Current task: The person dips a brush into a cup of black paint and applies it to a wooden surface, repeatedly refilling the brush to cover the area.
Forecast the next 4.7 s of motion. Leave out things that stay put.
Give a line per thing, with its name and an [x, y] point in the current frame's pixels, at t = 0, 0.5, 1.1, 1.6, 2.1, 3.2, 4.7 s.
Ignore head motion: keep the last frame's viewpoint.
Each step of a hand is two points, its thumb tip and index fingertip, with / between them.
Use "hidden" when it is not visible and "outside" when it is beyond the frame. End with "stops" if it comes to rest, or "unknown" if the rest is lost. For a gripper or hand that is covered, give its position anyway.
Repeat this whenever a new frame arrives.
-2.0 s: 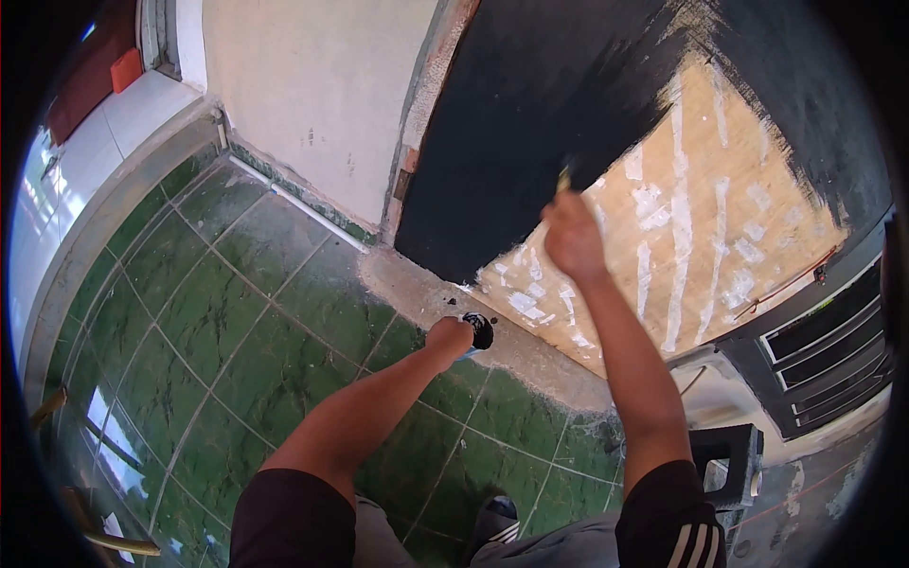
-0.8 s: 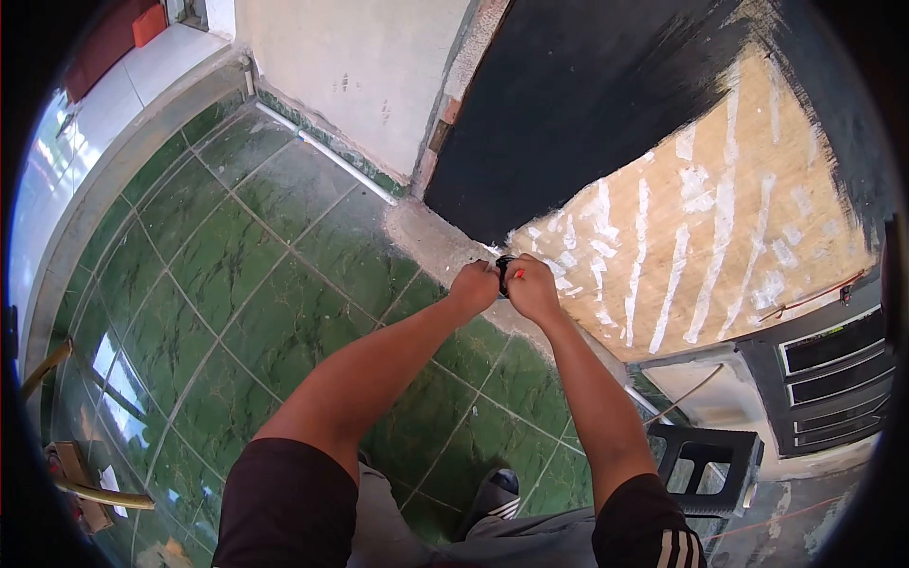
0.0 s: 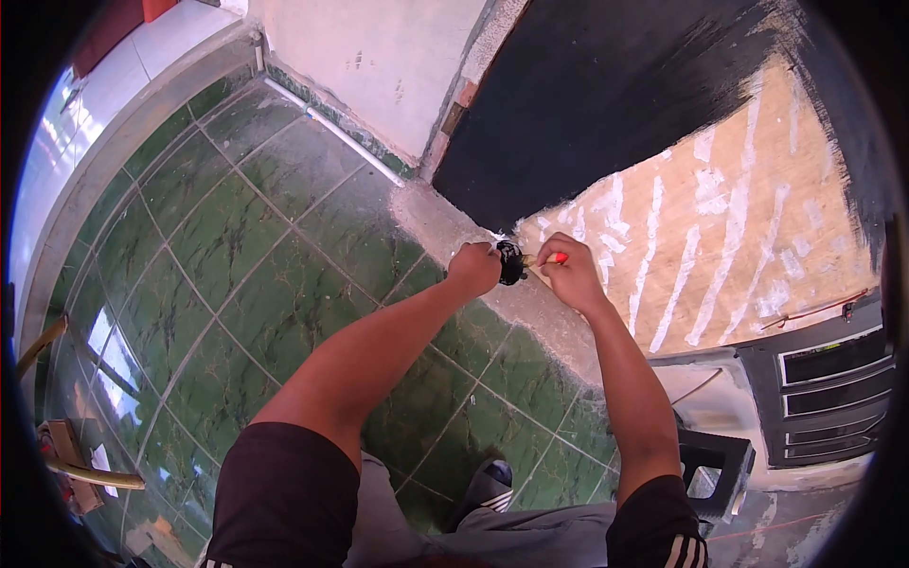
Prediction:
cup of black paint: [507, 263] [498, 242] [481, 242] [482, 247] [474, 251] [478, 253] [479, 257]
paintbrush with red-tipped handle: [537, 260] [553, 235] [573, 190] [580, 143] [600, 109] [659, 137] [746, 56]
left hand: [495, 252]/[490, 257] [483, 233]/[485, 241] [468, 233]/[464, 240] [468, 236]/[466, 244] [463, 239]/[458, 246] [466, 241]/[463, 248] [468, 246]/[466, 252]
right hand: [550, 269]/[545, 266] [558, 248]/[555, 243] [577, 207]/[572, 199] [575, 172]/[574, 163] [593, 123]/[591, 111] [649, 150]/[651, 142] [747, 82]/[741, 61]

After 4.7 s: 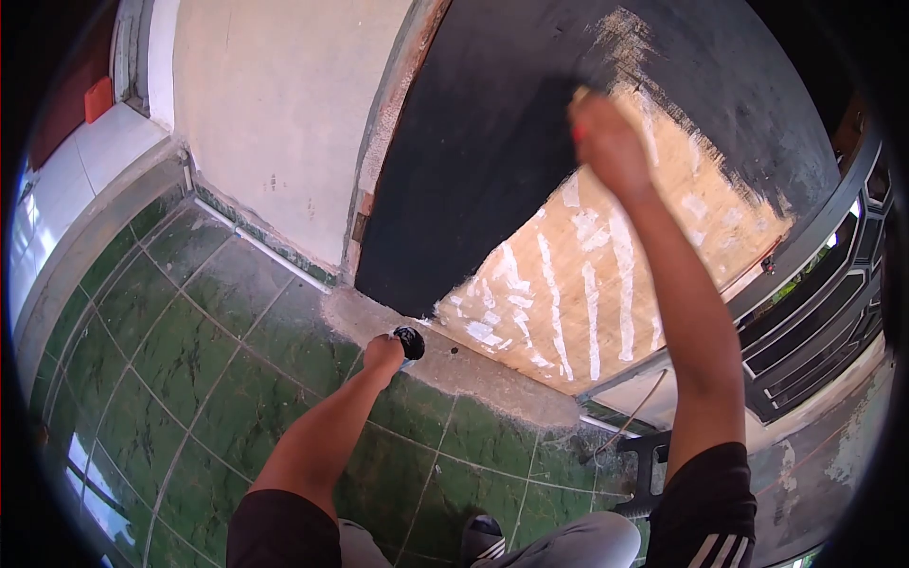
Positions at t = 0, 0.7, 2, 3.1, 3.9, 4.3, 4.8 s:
cup of black paint: [406, 344] [426, 357] [401, 345] [374, 348] [380, 355] stops
paintbrush with red-tipped handle: [581, 105] [570, 113] [530, 197] [412, 277] [389, 296] stops
left hand: [394, 336]/[394, 342] [413, 347]/[411, 360] [390, 345]/[389, 354] [371, 348]/[371, 358] [379, 354]/[381, 365] stops
right hand: [587, 128]/[576, 113] [576, 137]/[567, 125] [536, 197]/[537, 197] [407, 283]/[408, 277] [390, 297]/[390, 292] stops

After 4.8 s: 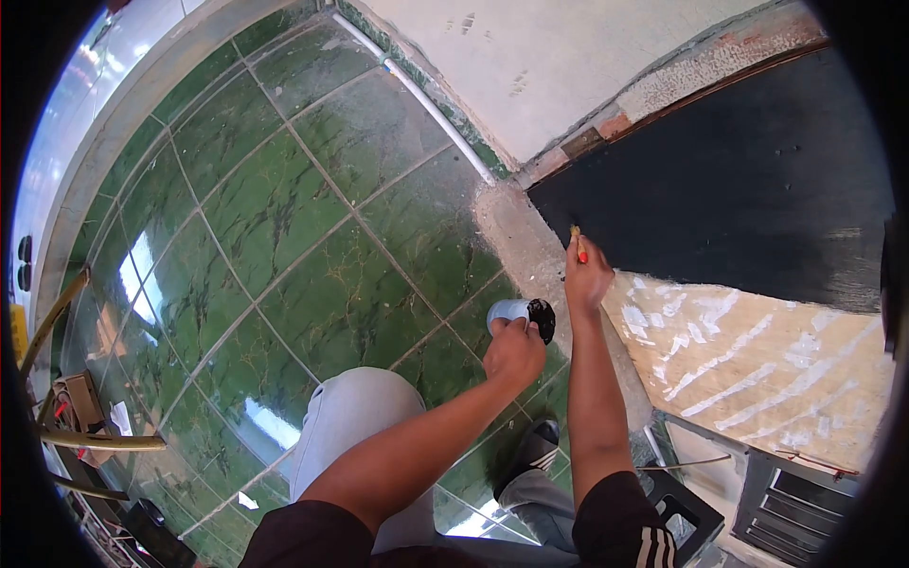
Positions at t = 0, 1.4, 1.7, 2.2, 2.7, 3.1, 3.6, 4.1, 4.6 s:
cup of black paint: [525, 318] [547, 341] [562, 359] [558, 348] [565, 353] [563, 351] [545, 354] [538, 426] [595, 409]
paintbrush with red-tipped handle: [577, 237] [744, 295] [695, 285] [854, 275] [878, 351] [706, 323] [735, 329] [791, 343] hidden
left hand: [532, 325]/[525, 330] [548, 343]/[538, 345] [561, 359]/[548, 360] [556, 349]/[546, 348] [560, 350]/[549, 352] [557, 348]/[547, 348] [524, 354]/[518, 348] [520, 440]/[510, 420] [582, 412]/[571, 408]
right hand: [576, 239]/[583, 237] [734, 309]/[740, 299] [691, 308]/[693, 295] [833, 278]/[839, 278] [869, 358]/[876, 347] [709, 346]/[709, 331] [726, 355]/[729, 350] [771, 376]/[778, 366] unknown

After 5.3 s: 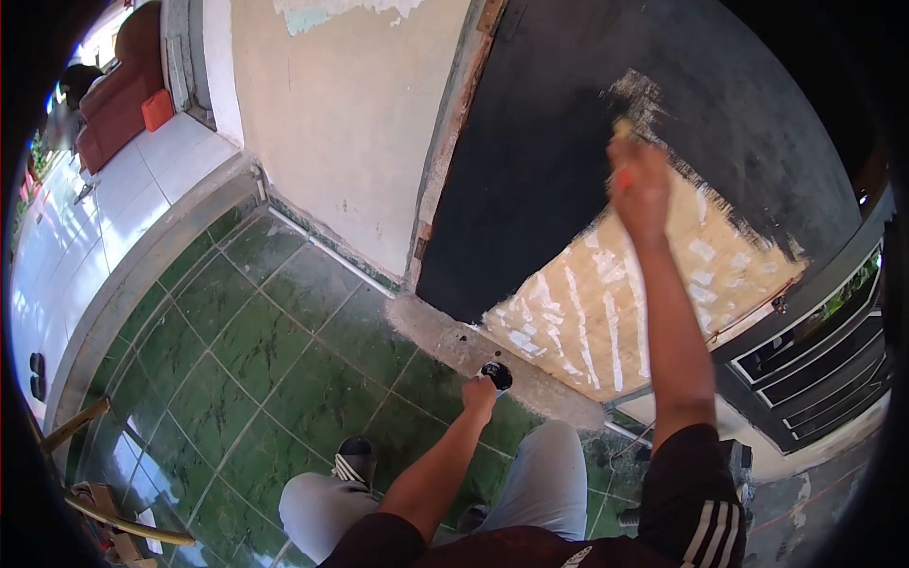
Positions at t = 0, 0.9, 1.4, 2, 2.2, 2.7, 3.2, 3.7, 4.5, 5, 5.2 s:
cup of black paint: [494, 378] [470, 372] [466, 366] [471, 359] [473, 356] [477, 355] [475, 353] [476, 349] [469, 346] [472, 344] [476, 342]
paintbrush with red-tipped handle: [622, 139] [524, 267] [505, 349] [490, 351] [495, 350] [491, 356] [491, 355] [505, 346] [501, 343] [516, 344] [514, 347]
left hand: [486, 376]/[487, 382] [464, 371]/[461, 376] [456, 369]/[457, 377] [464, 362]/[461, 367] [469, 359]/[464, 363] [472, 358]/[466, 359] [469, 354]/[463, 359] [466, 348]/[462, 353] [458, 345]/[455, 350] [461, 343]/[458, 348] [465, 341]/[462, 346]
right hand: [610, 159]/[608, 150] [525, 275]/[525, 268] [508, 349]/[513, 349] [484, 351]/[488, 350] [489, 349]/[490, 347] [485, 357]/[488, 356] [487, 356]/[492, 353] [511, 344]/[513, 346] [503, 349]/[503, 344] [530, 352]/[527, 346] [518, 349]/[519, 346]

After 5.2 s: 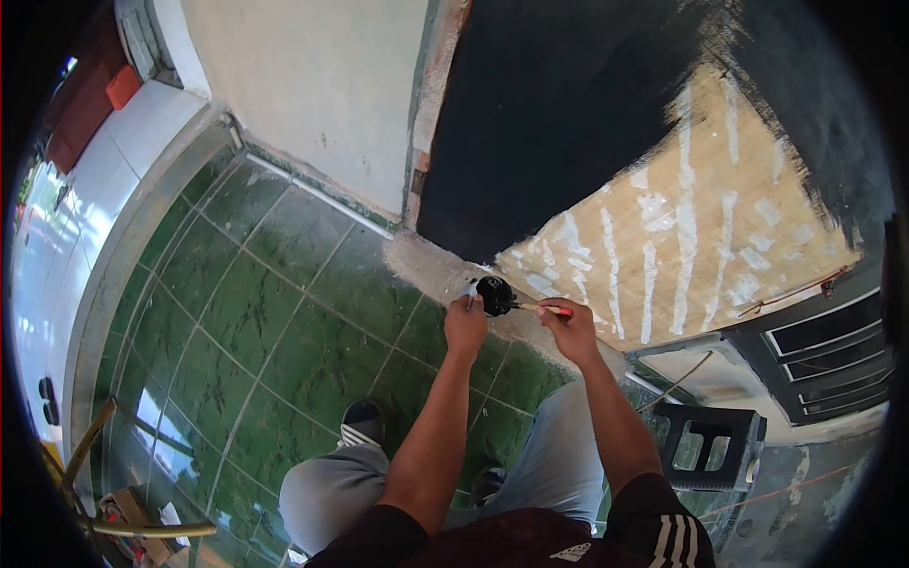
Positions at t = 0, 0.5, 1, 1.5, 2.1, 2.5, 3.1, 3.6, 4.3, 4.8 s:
cup of black paint: [490, 295] [501, 287] [496, 317] [497, 328] [496, 331] [497, 332] [508, 334] [501, 334] stops
paintbrush with red-tipped handle: [537, 307] [623, 227] [701, 123] hidden [775, 37] [669, 79] outside hidden hidden [660, 39]
left hand: [476, 295]/[473, 299] [486, 288]/[485, 292] [483, 312]/[483, 320] [487, 323]/[484, 329] [485, 326]/[483, 329] [487, 327]/[485, 330] [498, 328]/[497, 332] stops
right hand: [542, 310]/[543, 305] [625, 232]/[629, 221] [694, 170]/[691, 155] unknown

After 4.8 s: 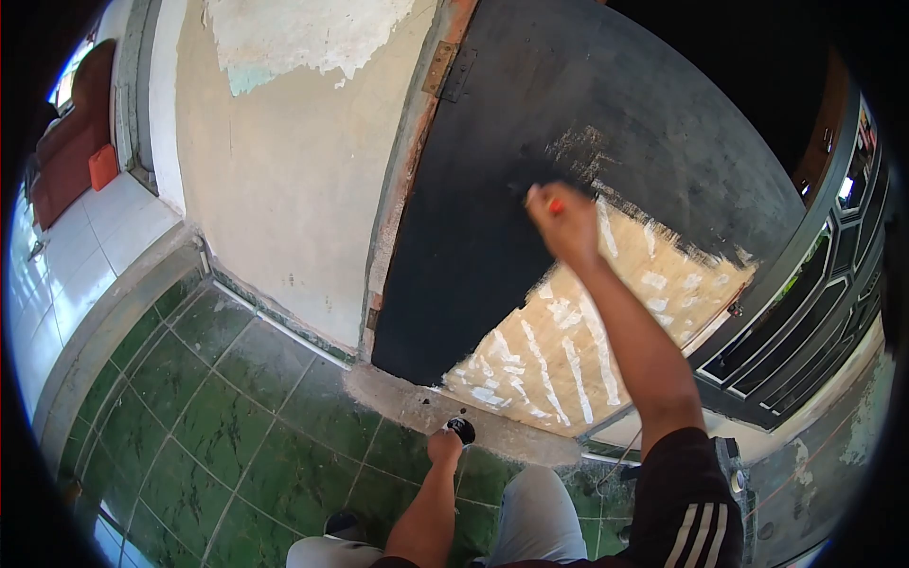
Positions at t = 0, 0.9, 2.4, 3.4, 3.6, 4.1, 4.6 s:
paintbrush with red-tipped handle: [537, 196] [597, 79] [618, 151] [518, 328] [608, 236] [505, 344] [544, 300]
right hand: [535, 188]/[544, 196] [578, 81]/[589, 90] [612, 173]/[612, 168] [526, 333]/[521, 330] [596, 253]/[596, 246] [509, 350]/[507, 348] [542, 309]/[542, 301]

